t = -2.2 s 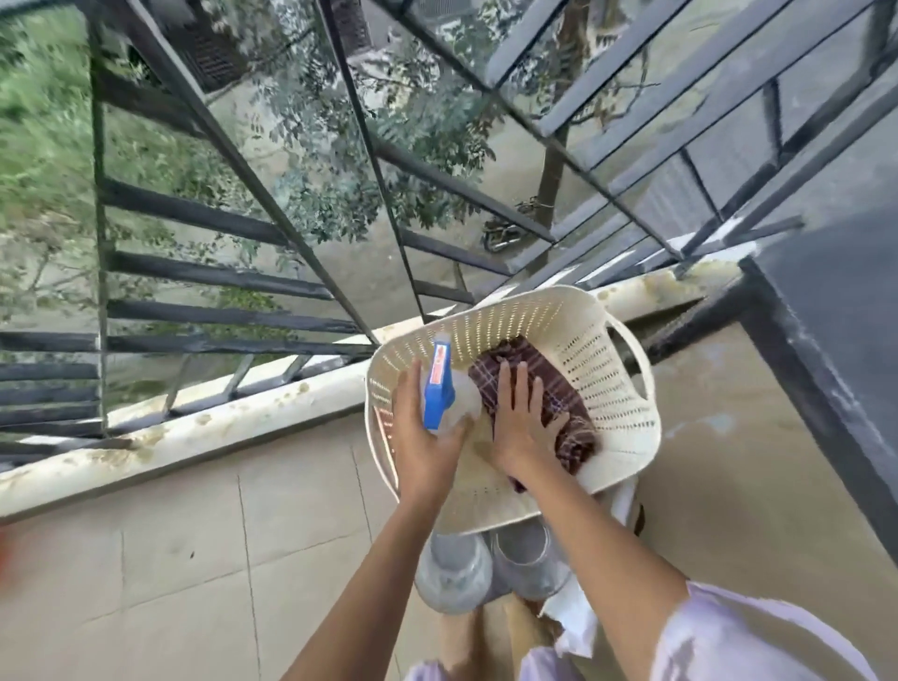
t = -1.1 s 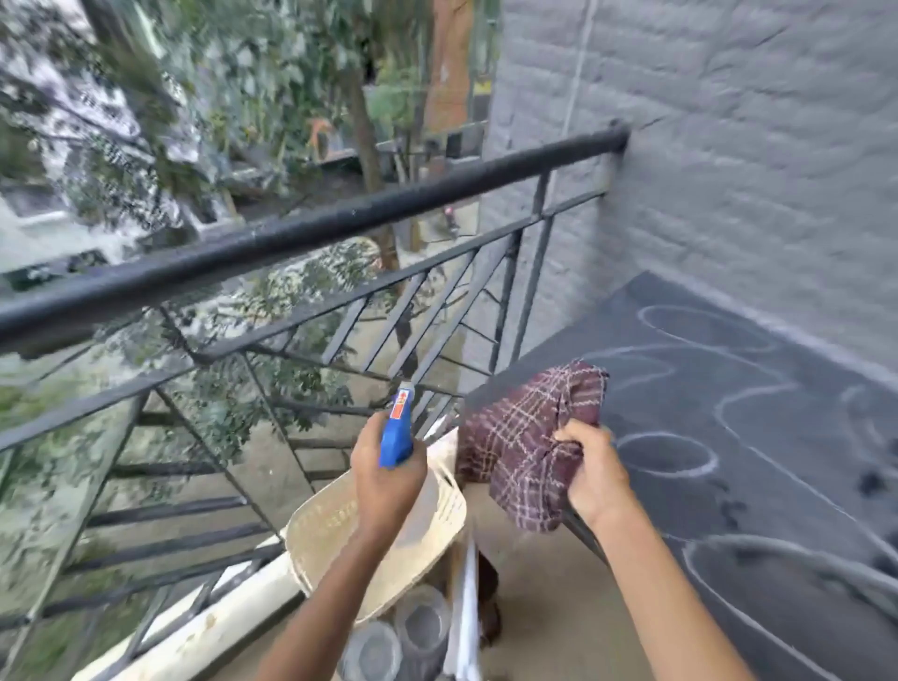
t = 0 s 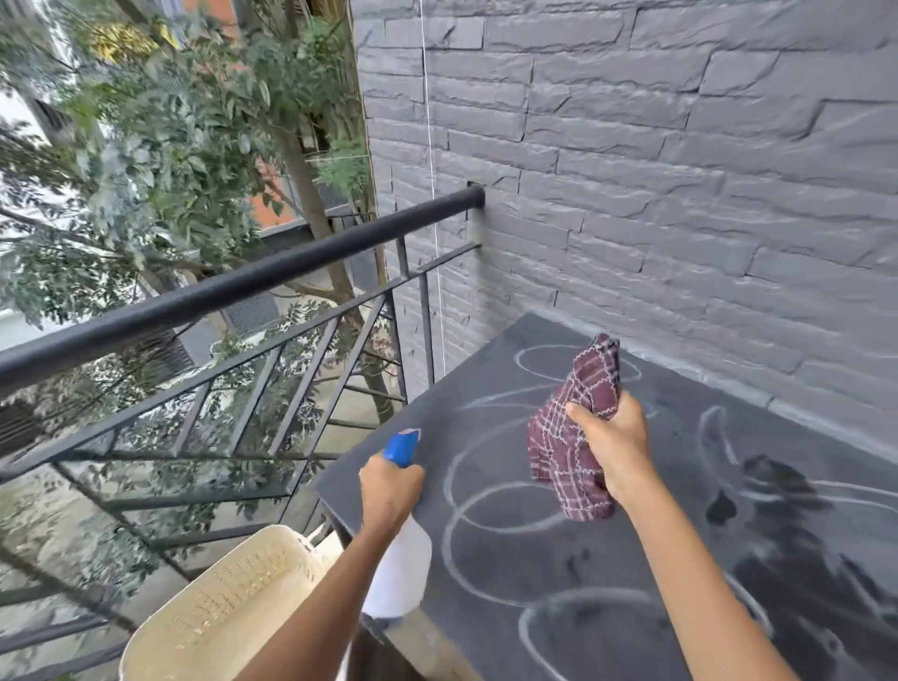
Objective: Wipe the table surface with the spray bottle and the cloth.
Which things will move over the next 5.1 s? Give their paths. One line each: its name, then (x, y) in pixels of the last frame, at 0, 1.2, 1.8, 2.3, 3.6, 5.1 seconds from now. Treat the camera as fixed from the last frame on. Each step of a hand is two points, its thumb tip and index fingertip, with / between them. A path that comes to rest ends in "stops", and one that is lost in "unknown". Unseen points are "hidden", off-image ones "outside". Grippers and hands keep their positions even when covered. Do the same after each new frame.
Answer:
white spray bottle with blue trigger head: (400, 531) (392, 427) (267, 432) (259, 433) (411, 385) (463, 346)
maroon plaid cloth: (575, 428) (532, 426) (396, 461) (425, 441) (493, 399) (577, 367)
left hand: (404, 474)/(407, 474) (399, 386)/(394, 391) (282, 426)/(275, 419) (273, 425)/(271, 416) (419, 382)/(415, 381) (475, 341)/(479, 343)
right hand: (567, 405)/(579, 392) (522, 414)/(536, 391) (329, 470)/(345, 437) (357, 448)/(368, 423) (452, 417)/(447, 396) (531, 353)/(541, 343)

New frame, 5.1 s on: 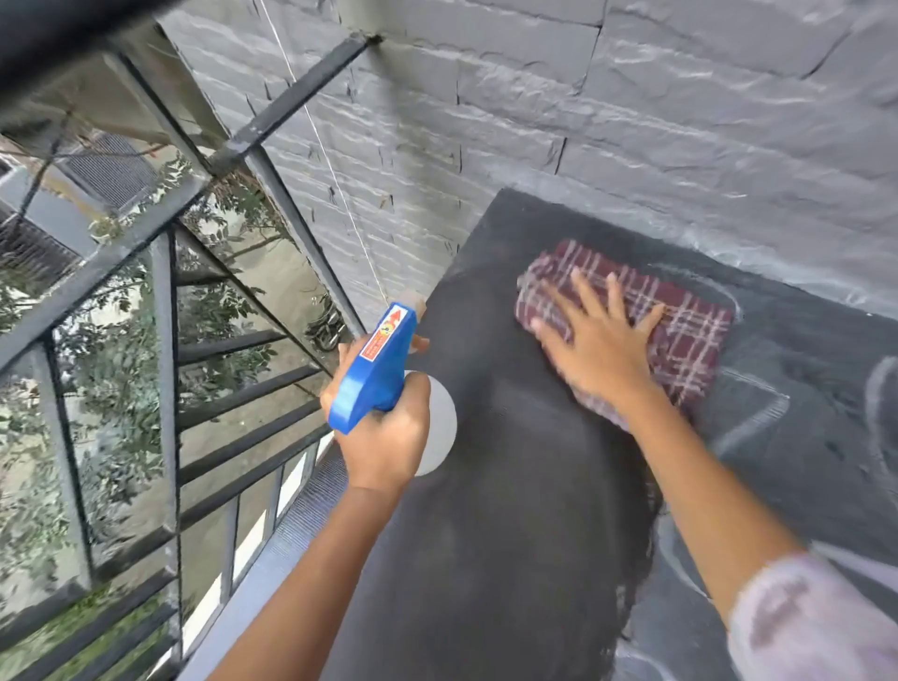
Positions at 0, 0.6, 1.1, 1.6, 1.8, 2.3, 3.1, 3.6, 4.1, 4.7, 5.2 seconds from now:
white spray bottle with blue trigger head: (389, 392) (392, 393) (394, 391) (392, 391) (392, 391) (389, 384) outside outside outside outside outside
maroon plaid cloth: (627, 326) (538, 268) (693, 292) (590, 320) (544, 234) (621, 282) (378, 581) outside outside outside outside
left hand: (415, 373)/(428, 368) (416, 374)/(419, 354) (414, 370)/(431, 343) (415, 374)/(430, 366) (416, 373)/(433, 358) (415, 366)/(421, 350) outside outside outside outside outside
right hand: (531, 308)/(542, 272) (462, 266)/(472, 228) (608, 271)/(630, 241) (506, 314)/(516, 265) (469, 240)/(487, 202) (550, 289)/(553, 253) (273, 626)/(273, 543) outside/(298, 620) outside outside outside

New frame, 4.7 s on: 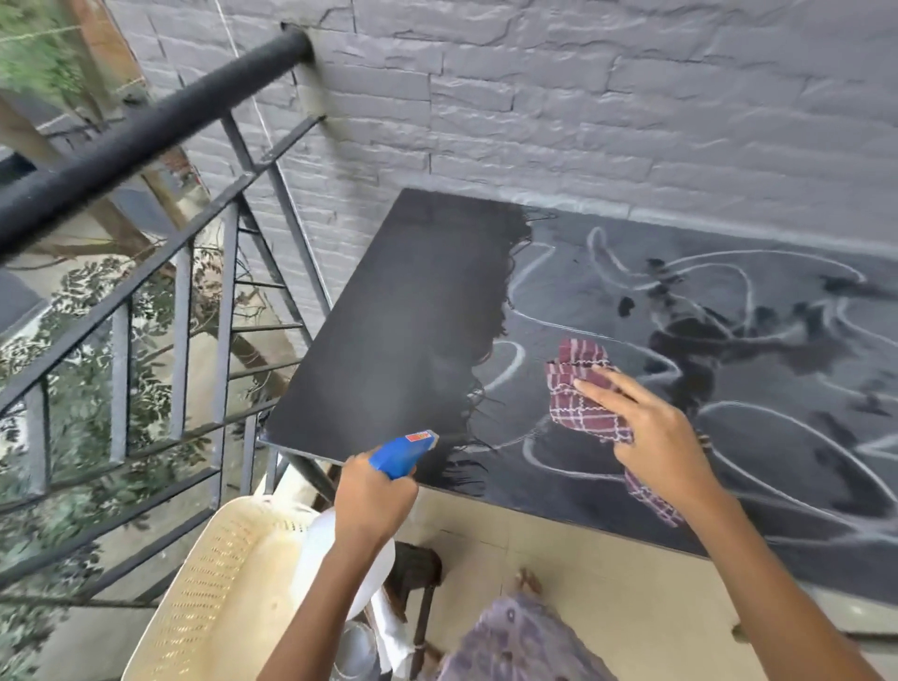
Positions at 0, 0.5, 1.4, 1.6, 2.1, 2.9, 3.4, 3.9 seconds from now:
white spray bottle with blue trigger head: (362, 517) (412, 445) (513, 275) (512, 264) (491, 208) stops
maroon plaid cloth: (606, 414) (655, 369) (676, 253) (630, 253) (562, 266) (613, 240) (596, 269) (563, 272)
left hand: (400, 473)/(403, 479) (441, 394)/(440, 399) (526, 242)/(525, 244) (517, 224)/(513, 236) (497, 202)/(498, 196) (495, 201)/(506, 184) (496, 199)/(505, 180) (499, 196)/(493, 193)
right hand: (634, 448)/(578, 384) (687, 413)/(634, 347) (691, 276)/(658, 225) (634, 264)/(616, 219) (521, 262)/(518, 246) (571, 222)/(583, 212) (555, 270)/(553, 248) (525, 283)/(518, 261)

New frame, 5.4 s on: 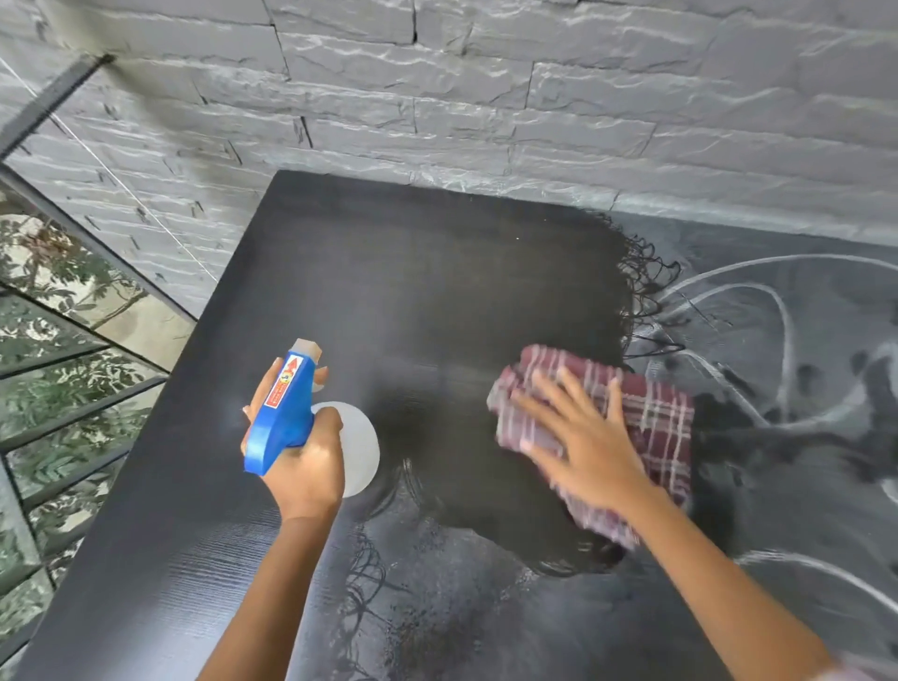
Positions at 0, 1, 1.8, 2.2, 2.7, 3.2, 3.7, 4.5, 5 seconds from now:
white spray bottle with blue trigger head: (302, 428) outside outside outside outside outside outside outside (663, 419)
maroon plaid cloth: (598, 435) (436, 604) outside outside outside outside outside outside outside
left hand: (323, 412)/(324, 372) outside outside outside outside outside outside (712, 630)/(722, 651) (686, 362)/(700, 366)
right hand: (522, 438)/(516, 387) (352, 667)/(333, 594) outside outside outside outside outside outside outside

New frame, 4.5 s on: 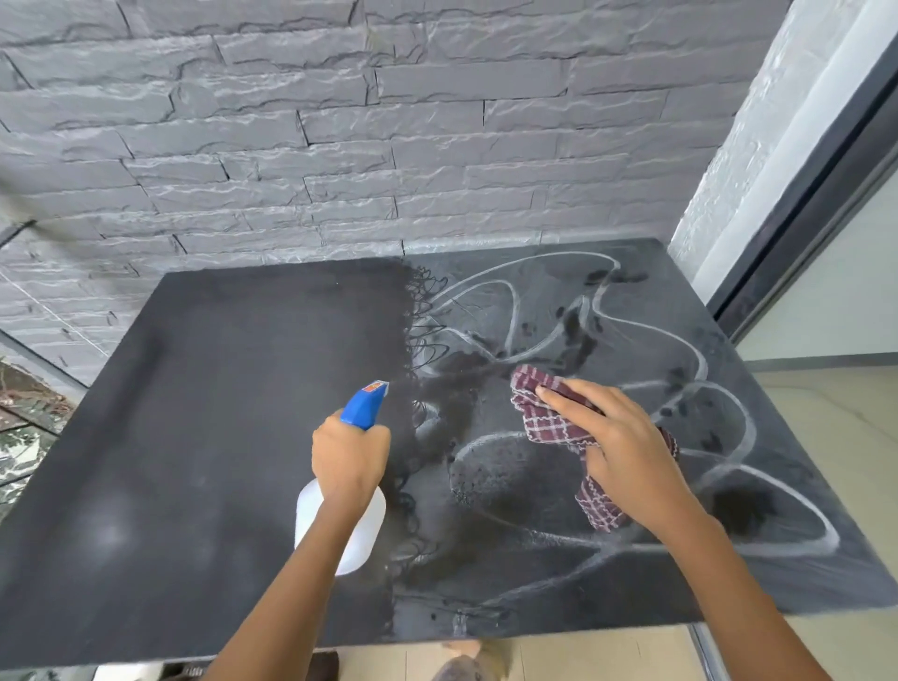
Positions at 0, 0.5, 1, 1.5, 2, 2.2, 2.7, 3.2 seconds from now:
white spray bottle with blue trigger head: (347, 480) (371, 347) (356, 277) (346, 278) (348, 276) (347, 272) (346, 279) (343, 303)
maroon plaid cloth: (578, 435) (532, 325) (462, 340) (405, 282) (491, 280) (462, 310) (480, 282) (508, 306)
left hand: (367, 435)/(358, 435) (386, 315)/(384, 312) (361, 273)/(363, 263) (356, 274)/(358, 261) (354, 273)/(357, 253) (354, 269)/(358, 251) (353, 276)/(358, 261) (350, 304)/(352, 287)
right hand: (603, 446)/(549, 384) (549, 342)/(510, 290) (404, 343)/(405, 321) (357, 282)/(357, 263) (437, 268)/(456, 254) (418, 324)/(418, 302) (430, 284)/(436, 266) (449, 305)/(456, 287)

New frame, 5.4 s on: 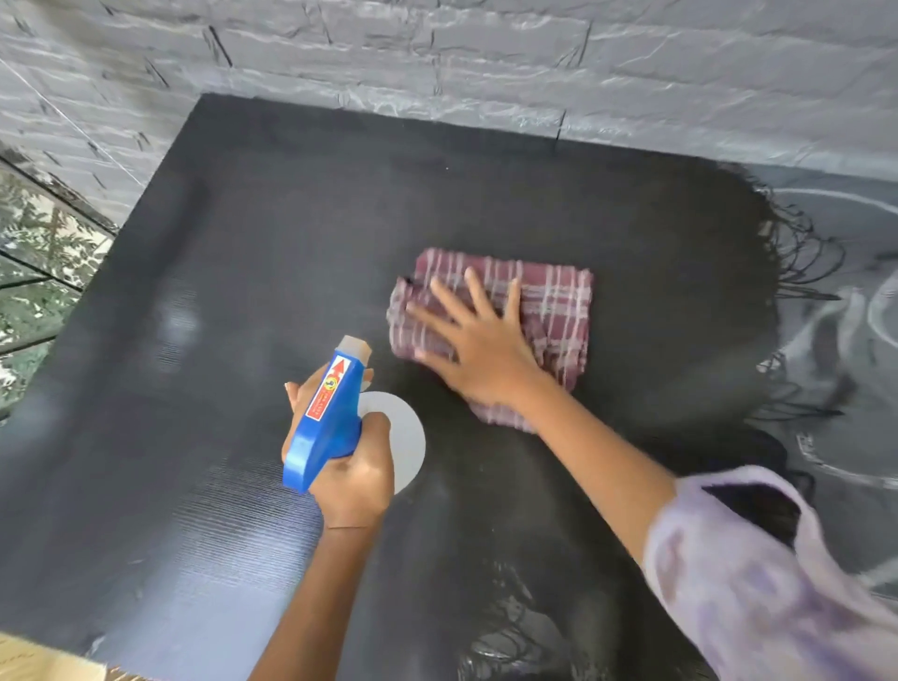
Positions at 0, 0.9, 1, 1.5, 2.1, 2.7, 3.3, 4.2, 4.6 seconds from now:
white spray bottle with blue trigger head: (344, 434) (326, 591) (313, 634) (306, 667) outside (316, 673) outside outside outside
maroon plaid cloth: (494, 330) (712, 615) (729, 575) outside outside outside outside outside outside
left hand: (372, 401)/(380, 428) (354, 569)/(351, 564) (341, 616)/(329, 611) (336, 675)/(336, 602) (344, 660)/(334, 632) (344, 674)/(335, 611) outside outside outside/(858, 654)
right hand: (426, 363)/(420, 313) (609, 607)/(600, 528) (613, 532)/(620, 467) outside/(566, 657) outside outside outside outside outside

